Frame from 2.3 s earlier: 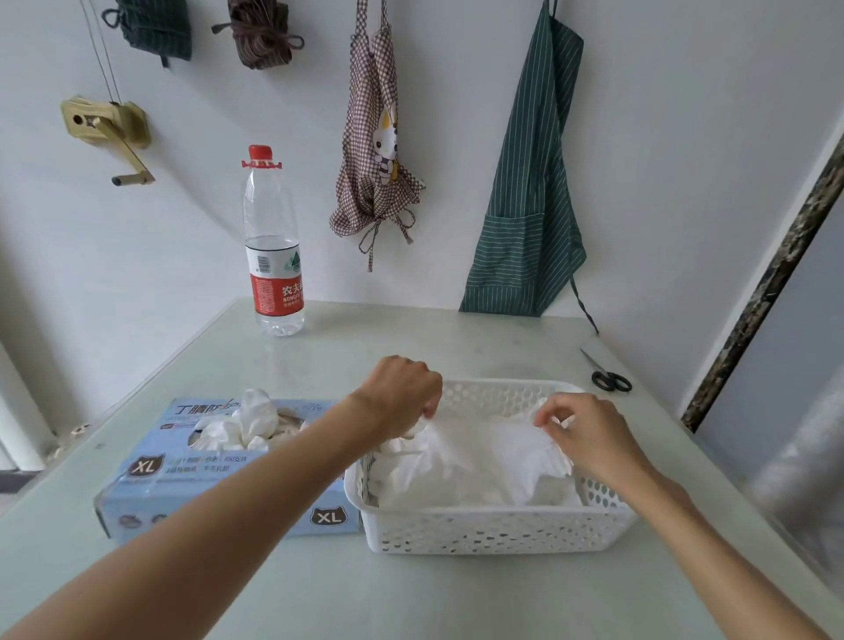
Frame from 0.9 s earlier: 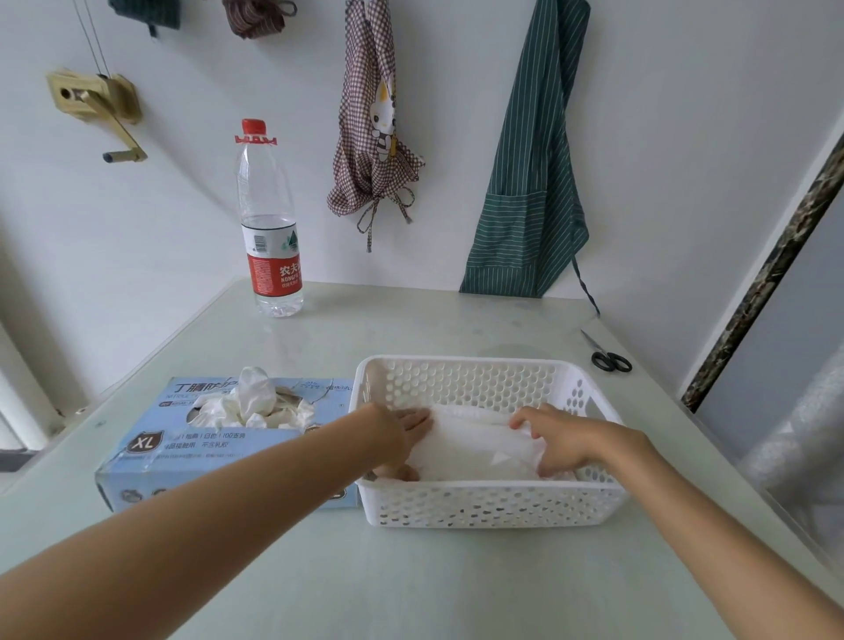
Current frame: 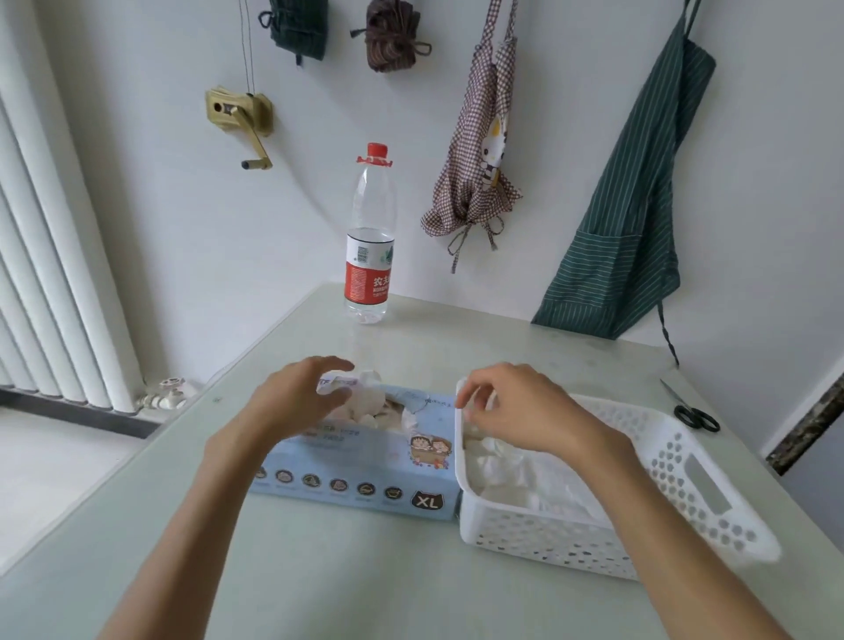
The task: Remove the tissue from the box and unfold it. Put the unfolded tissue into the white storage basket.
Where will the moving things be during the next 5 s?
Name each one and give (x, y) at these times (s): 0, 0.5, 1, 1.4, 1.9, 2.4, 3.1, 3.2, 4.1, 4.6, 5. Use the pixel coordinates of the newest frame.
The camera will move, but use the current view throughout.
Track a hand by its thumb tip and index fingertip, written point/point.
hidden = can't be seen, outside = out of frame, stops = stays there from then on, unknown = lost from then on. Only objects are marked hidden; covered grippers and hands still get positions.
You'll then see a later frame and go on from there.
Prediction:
white tissue-like glove: (363, 399) (370, 390) (391, 363) (352, 378) (420, 345) (536, 400) (638, 393) (644, 388) (572, 465) (580, 473) (575, 476)
left hand: (351, 386)/(358, 364) (355, 415)/(358, 382) (379, 385)/(378, 357) (356, 333)/(362, 331) (357, 320)/(375, 334) (554, 440)/(527, 352) (555, 357)/(570, 367) (542, 352)/(560, 357) (537, 402)/(546, 396) (527, 490)/(528, 457) (542, 431)/(567, 415)
right hand: (466, 408)/(454, 408) (387, 371)/(392, 385) (436, 336)/(428, 340) (354, 382)/(388, 336) (464, 329)/(459, 300) (533, 377)/(528, 351) (704, 310)/(687, 328) (713, 307)/(694, 319) (640, 423)/(635, 435) (671, 463)/(651, 451) (654, 445)/(633, 434)

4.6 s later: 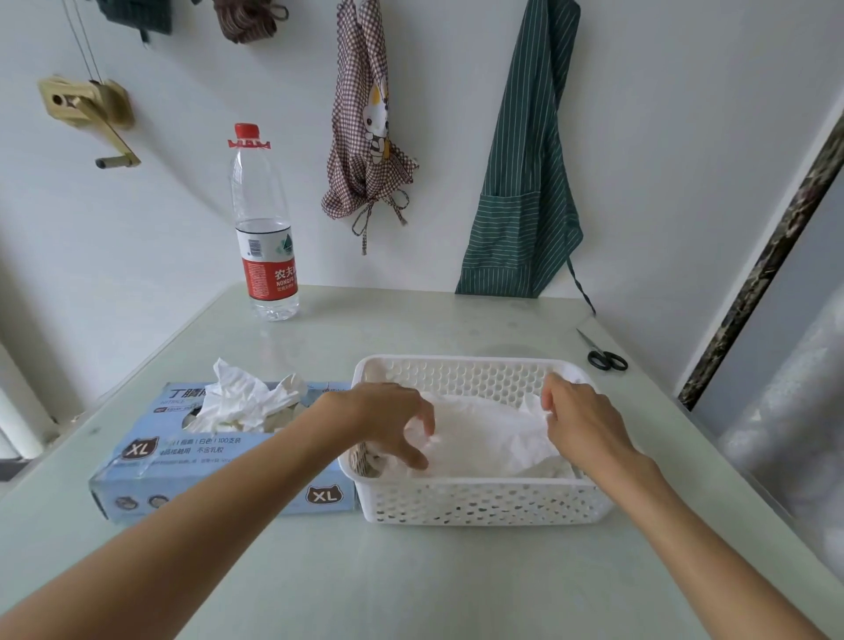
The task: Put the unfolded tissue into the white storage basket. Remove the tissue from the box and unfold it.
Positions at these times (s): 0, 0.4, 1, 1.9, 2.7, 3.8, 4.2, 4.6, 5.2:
white tissue-like glove: (244, 396) (244, 396) (244, 396) (244, 396) (247, 391) (344, 351) (421, 321) (425, 404) (501, 362)
left hand: (432, 462)/(437, 429) (437, 401)/(464, 380) (425, 485)/(451, 414) (399, 455)/(397, 423) (234, 423)/(224, 348) (353, 284)/(347, 292) (374, 247)/(377, 257) (407, 349)/(422, 330) (458, 334)/(466, 338)
right hand: (568, 409)/(550, 401) (546, 395)/(525, 388) (524, 483)/(497, 429) (503, 432)/(478, 383) (238, 375)/(250, 371) (364, 262)/(375, 274) (445, 355)/(443, 352) (462, 408)/(453, 386) (575, 299)/(573, 342)

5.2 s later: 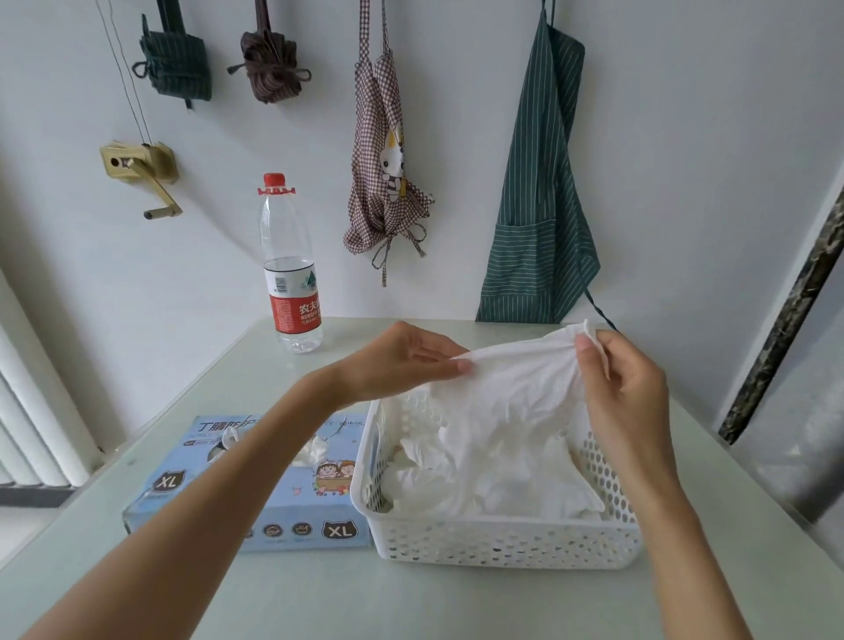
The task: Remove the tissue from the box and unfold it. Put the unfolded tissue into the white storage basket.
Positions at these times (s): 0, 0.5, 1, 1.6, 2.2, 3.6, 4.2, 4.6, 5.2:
white tissue-like glove: (508, 396) (467, 352) (506, 463) (508, 474) (501, 476) (512, 475) stops
white tissue-like glove: hidden hidden (285, 449) (285, 449) (285, 449) (285, 404) (293, 425) (297, 416) (313, 388)
left hand: (467, 368)/(475, 371) (391, 286)/(413, 303) (475, 406)/(489, 404) (459, 514)/(453, 441) (461, 517)/(449, 443) (244, 488)/(222, 413) (264, 441)/(231, 442) (258, 452)/(235, 415) (258, 452)/(266, 445)
right hand: (581, 332)/(581, 375) (539, 300)/(522, 336) (554, 448)/(551, 416) (588, 475)/(561, 448) (556, 521)/(540, 455) (300, 340)/(299, 345) (256, 443)/(288, 429) (298, 404)/(319, 411) (312, 354)/(321, 356)

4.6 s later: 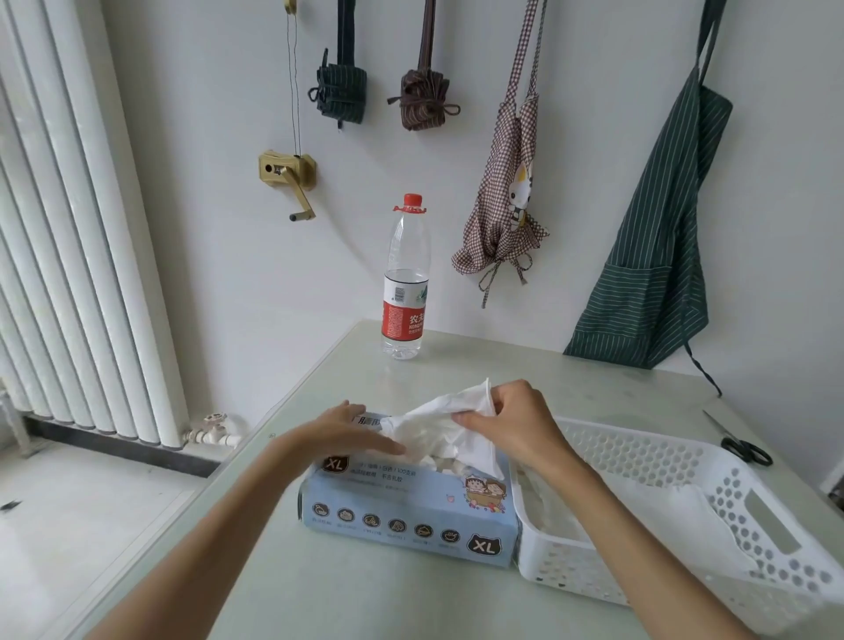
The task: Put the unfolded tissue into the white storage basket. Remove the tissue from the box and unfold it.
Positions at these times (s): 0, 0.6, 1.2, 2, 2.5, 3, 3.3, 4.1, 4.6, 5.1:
white tissue-like glove: (442, 422) (456, 399) (511, 390) (637, 418) (706, 421) (711, 407) (762, 425) (662, 513) (650, 516) (715, 540)
left hand: (407, 449)/(372, 410) (414, 450)/(408, 443) (418, 493)/(398, 450) (450, 420)/(415, 408) (592, 429)/(583, 418) (579, 374)/(594, 369) (577, 344)/(594, 352) (613, 535)/(588, 459) (625, 514)/(608, 454) (360, 439)/(339, 442)
right hand: (453, 412)/(478, 422) (472, 368)/(476, 371) (532, 349)/(535, 345) (613, 360)/(612, 344) (694, 382)/(695, 369) (770, 360)/(762, 401) (797, 376)/(821, 441) (662, 552)/(646, 487) (677, 560)/(659, 495) (441, 431)/(432, 404)

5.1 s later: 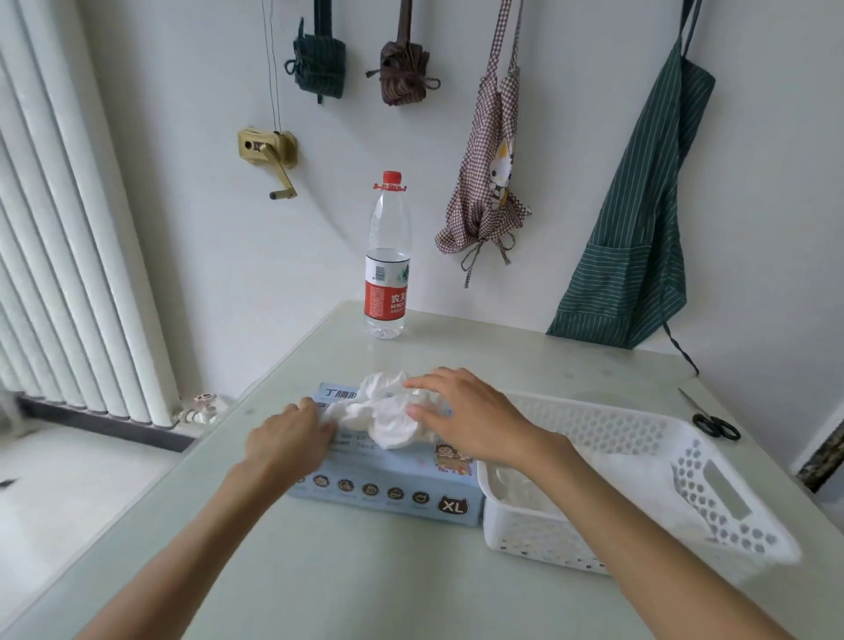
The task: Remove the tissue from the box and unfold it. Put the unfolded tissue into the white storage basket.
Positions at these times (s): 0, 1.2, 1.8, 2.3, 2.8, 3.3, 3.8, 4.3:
white tissue-like glove: (390, 409) (502, 433) (564, 433) (581, 429) (629, 426) (637, 444) (659, 436) (653, 378)
left hand: (330, 411)/(311, 415) (499, 412)/(505, 358) (560, 383)/(557, 404) (569, 372)/(575, 385) (602, 404)/(601, 405) (624, 397)/(615, 408) (607, 383)/(610, 392) (551, 335)/(558, 334)
right hand: (405, 402)/(399, 377) (500, 382)/(493, 381) (545, 468)/(552, 387) (598, 422)/(583, 388) (621, 400)/(616, 388) (644, 401)/(646, 373) (695, 383)/(682, 373) (723, 333)/(718, 329)

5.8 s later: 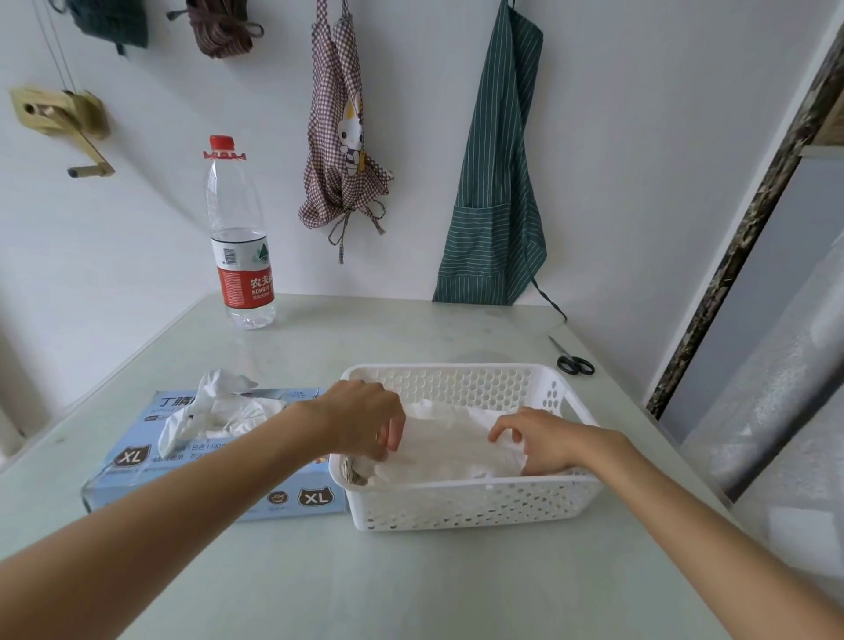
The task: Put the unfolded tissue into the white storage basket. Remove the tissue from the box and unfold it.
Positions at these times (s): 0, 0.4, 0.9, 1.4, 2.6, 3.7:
white tissue-like glove: (448, 445) (453, 444) (433, 447) (313, 460) stops
white tissue-like glove: (214, 409) (214, 409) (214, 409) (214, 409) (230, 342) (367, 404)
left hand: (381, 456)/(396, 449) (433, 480)/(432, 414) (401, 482)/(419, 412) (213, 445)/(202, 389) (284, 431)/(310, 361) (376, 340)/(377, 334)
right hand: (526, 469)/(486, 437) (477, 471)/(452, 415) (473, 487)/(447, 432) (257, 374)/(260, 353) (343, 291)/(325, 298) (424, 379)/(407, 347)

